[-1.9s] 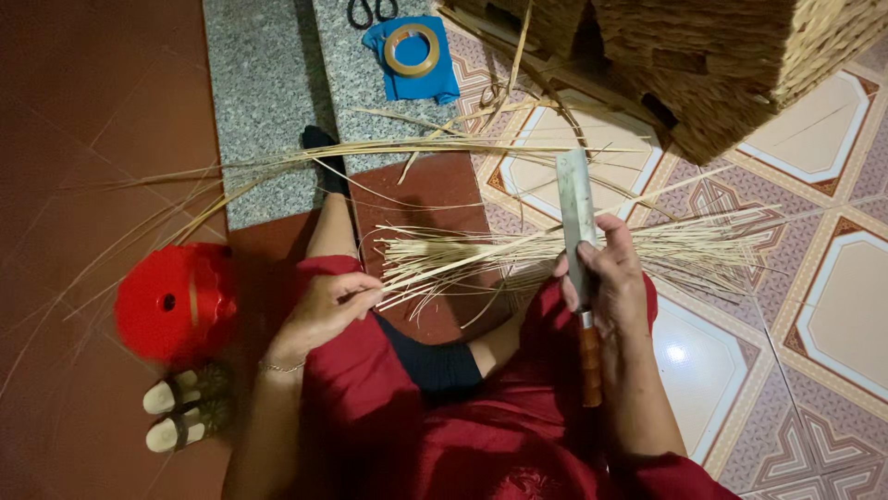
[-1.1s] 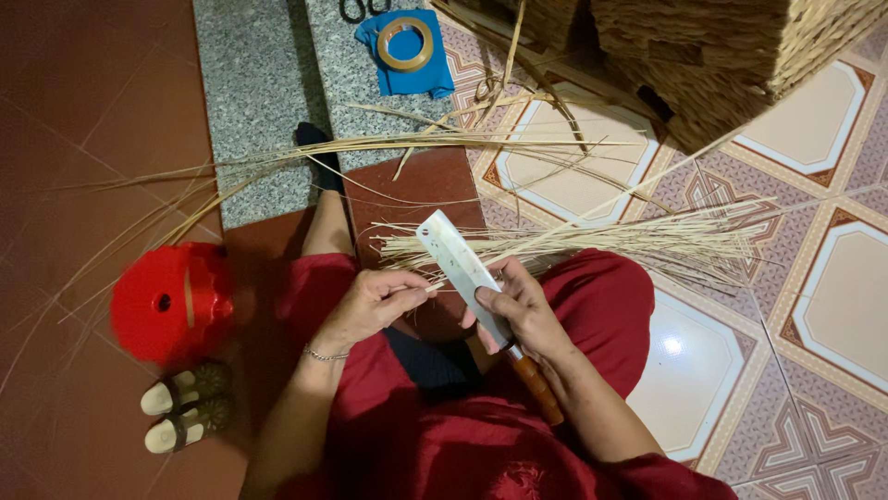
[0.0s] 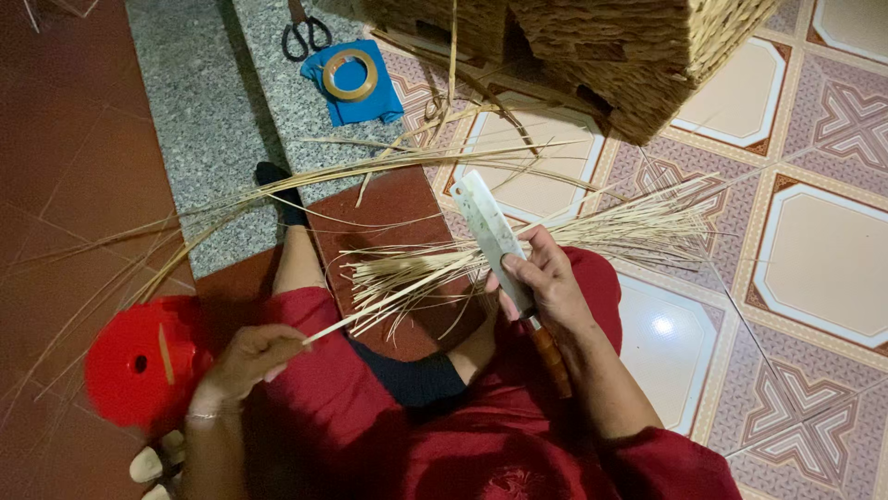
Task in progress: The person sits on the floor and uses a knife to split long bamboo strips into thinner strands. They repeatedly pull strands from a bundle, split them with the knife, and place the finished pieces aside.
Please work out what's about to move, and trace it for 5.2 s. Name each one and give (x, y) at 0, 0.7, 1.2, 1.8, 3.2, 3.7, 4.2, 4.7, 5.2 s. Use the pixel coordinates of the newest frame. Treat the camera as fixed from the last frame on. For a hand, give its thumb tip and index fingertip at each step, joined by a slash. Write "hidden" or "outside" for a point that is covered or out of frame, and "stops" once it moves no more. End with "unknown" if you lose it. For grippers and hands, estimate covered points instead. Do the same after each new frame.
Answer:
cleaver with wooden handle: (505, 269) (540, 259) (488, 279) (497, 268) (465, 314) (467, 297) (454, 295) (496, 298) (476, 321)
long thin bamboo strip: (479, 261) (455, 267) (424, 295) (373, 287) (114, 248) (238, 286) (317, 268) (294, 263) (327, 270)
left hand: (300, 344)/(310, 348) (266, 344)/(274, 352) (353, 334)/(359, 319) (330, 314)/(334, 316) (56, 247)/(57, 249) (179, 284)/(185, 283) (364, 284)/(344, 265) (421, 266)/(421, 256) (425, 294)/(424, 282)
right hand: (509, 257)/(510, 244) (543, 245)/(551, 232) (490, 268)/(495, 257) (499, 252)/(506, 243) (451, 300)/(442, 275) (477, 289)/(450, 266) (472, 276)/(435, 299) (519, 284)/(462, 285) (501, 315)/(453, 323)

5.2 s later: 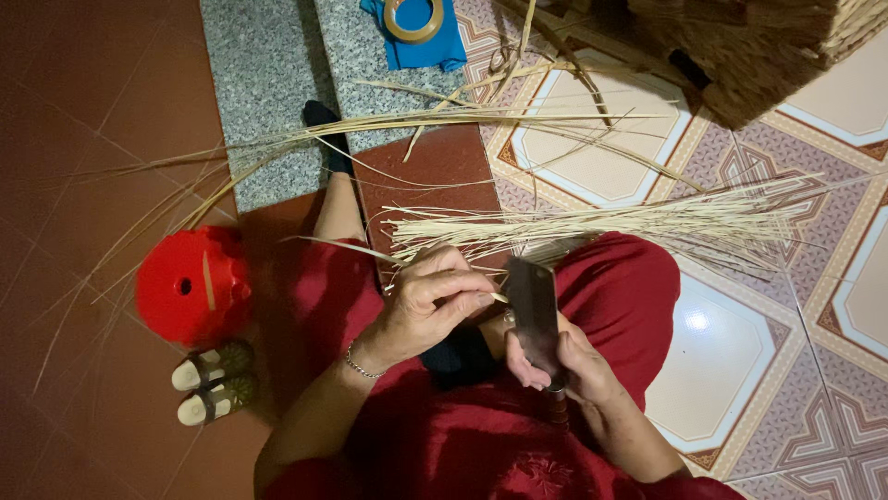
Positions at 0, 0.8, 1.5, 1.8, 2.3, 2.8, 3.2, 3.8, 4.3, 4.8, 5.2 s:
cleaver with wooden handle: (538, 333) (549, 333) (543, 327) (566, 330) (532, 324) (553, 325) (554, 316) (572, 307) (594, 298) (539, 262) (479, 176)
long thin bamboo strip: (386, 258) (405, 255) (418, 263) (418, 269) (431, 277) (490, 295) (509, 293) (594, 308) (640, 304) (654, 277) (472, 311)
left hand: (489, 298)/(490, 286) (508, 305)/(509, 297) (515, 316)/(511, 291) (488, 300)/(491, 290) (514, 313)/(510, 302) (491, 303)/(498, 292) (497, 300)/(503, 280) (519, 286)/(521, 280) (500, 263)/(504, 260) (521, 246)/(522, 239) (446, 220)/(472, 244)
right hand: (572, 335)/(510, 327) (582, 332)/(522, 345) (577, 332)/(516, 304) (602, 336)/(523, 309) (564, 337)/(508, 308) (585, 332)/(516, 308) (585, 327)/(525, 290) (601, 320)/(529, 280) (627, 310)/(554, 261) (563, 269)/(525, 246) (490, 197)/(482, 154)

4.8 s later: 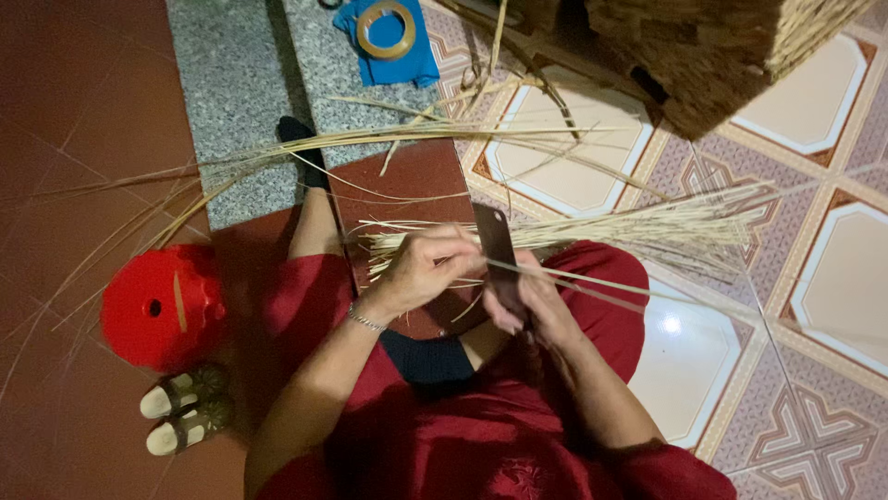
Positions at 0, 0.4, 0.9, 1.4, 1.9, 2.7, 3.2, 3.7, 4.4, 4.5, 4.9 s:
cleaver with wooden handle: (504, 275) (443, 194) (342, 326) (373, 323) (421, 269) (582, 166) (650, 229) (640, 192) (645, 207) stops
long thin bamboo strip: (610, 286) (453, 311) (349, 326) (372, 341) (399, 299) (372, 258) (407, 197) (438, 184) (450, 194) stops
split-off bamboo sliver: hidden (504, 291) (538, 79) stops
left hand: (487, 260)/(487, 253) (412, 237)/(440, 260) (315, 370)/(337, 373) (326, 415)/(346, 406) (302, 441)/(317, 430) (250, 403)/(262, 388) (395, 191)/(402, 187) (423, 165)/(422, 162) (463, 216)/(458, 219) (458, 226)/(462, 228) (465, 230)/(458, 229)
right hand: (526, 281)/(491, 260) (455, 214)/(445, 174) (344, 346)/(333, 303) (365, 339)/(374, 285) (408, 280)/(424, 232) (569, 166)/(608, 144) (701, 189)/(636, 171) (687, 161)/(630, 152) (692, 177)/(635, 163) (694, 177)/(635, 164) (684, 176)/(624, 170)

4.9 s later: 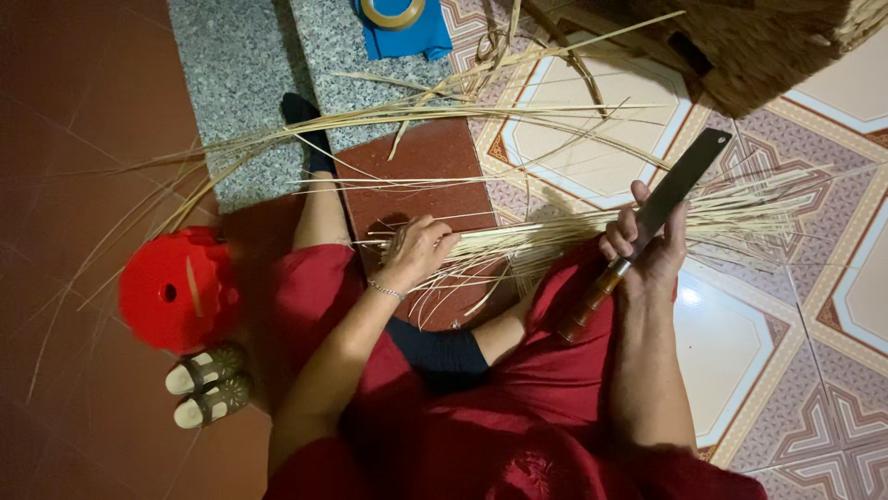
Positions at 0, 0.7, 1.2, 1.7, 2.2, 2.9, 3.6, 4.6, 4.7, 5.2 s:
cleaver with wooden handle: (655, 222) (556, 274) (508, 294) (539, 288) (524, 289) (531, 284) (490, 293) (520, 284) (550, 271) (669, 271)
long thin bamboo strip: hidden (578, 231) (574, 244) (526, 261) (488, 271) (448, 287) (438, 316) (384, 357) (368, 365) (305, 366)
left hand: (461, 232)/(454, 231) (428, 246)/(434, 241) (402, 273)/(405, 269) (340, 295)/(342, 293) (284, 313)/(288, 308) (249, 342)/(252, 334) (449, 323)/(449, 303) (431, 336)/(437, 323) (419, 337)/(424, 324) (366, 317)/(375, 309)
right hand: (701, 184)/(634, 174) (556, 245)/(547, 256) (508, 266)/(501, 262) (545, 261)/(547, 258) (536, 273)/(541, 267) (542, 272)/(548, 264) (503, 297)/(508, 290) (540, 286)/(543, 274) (564, 269)/(567, 259) (688, 247)/(687, 243)

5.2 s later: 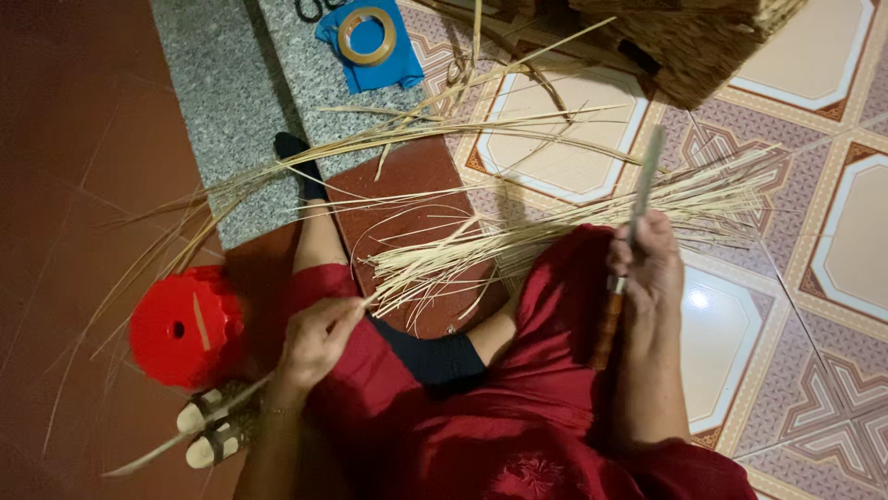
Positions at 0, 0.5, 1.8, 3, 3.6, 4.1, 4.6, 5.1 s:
cleaver with wooden handle: (631, 239) (636, 241) (614, 212) (643, 230) (649, 254) stops
long thin bamboo strip: (305, 354) (390, 181) hidden hidden hidden hidden hidden hidden
small bunch of thin bamboo strands: hidden hidden (424, 147) (440, 181) (528, 147) (867, 319) (883, 321) (883, 321)
left hand: (359, 307)/(367, 300) (424, 171)/(433, 170) (440, 124)/(443, 122) (510, 173)/(511, 170) (652, 265)/(697, 254) (592, 289)/(622, 265) (550, 275)/(571, 242) (513, 256)/(514, 200)
right hand: (639, 210)/(638, 208) (640, 207)/(622, 182) (614, 163)/(595, 145) (669, 223)/(708, 205) (694, 300)/(702, 291) outside (775, 354)/(820, 341) (732, 300)/(774, 283)

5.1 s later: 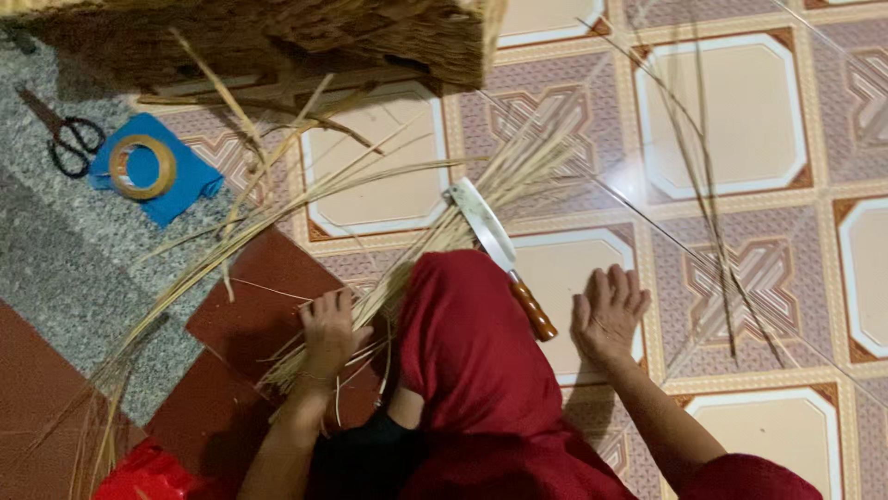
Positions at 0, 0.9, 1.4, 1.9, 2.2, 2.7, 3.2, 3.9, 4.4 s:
cleaver with wooden handle: (497, 250) (497, 250) (497, 250) (522, 262) (611, 169) (397, 394) (499, 277) (533, 286) (479, 350)
long thin bamboo strip: hidden hidden hidden hidden hidden hidden hidden (489, 316) (442, 360)
left hand: (379, 331)/(350, 280) (323, 390)/(305, 354) outside outside outside (373, 442)/(382, 425) (411, 333)/(414, 326) (417, 364)/(416, 355) (310, 422)/(315, 416)
right hand: (570, 284)/(595, 250) (562, 324)/(593, 288) (570, 419)/(588, 389) (496, 431)/(504, 398) (624, 379)/(642, 356) (456, 499)/(458, 471) (489, 298)/(494, 305) (525, 306)/(519, 300) (472, 396)/(432, 352)

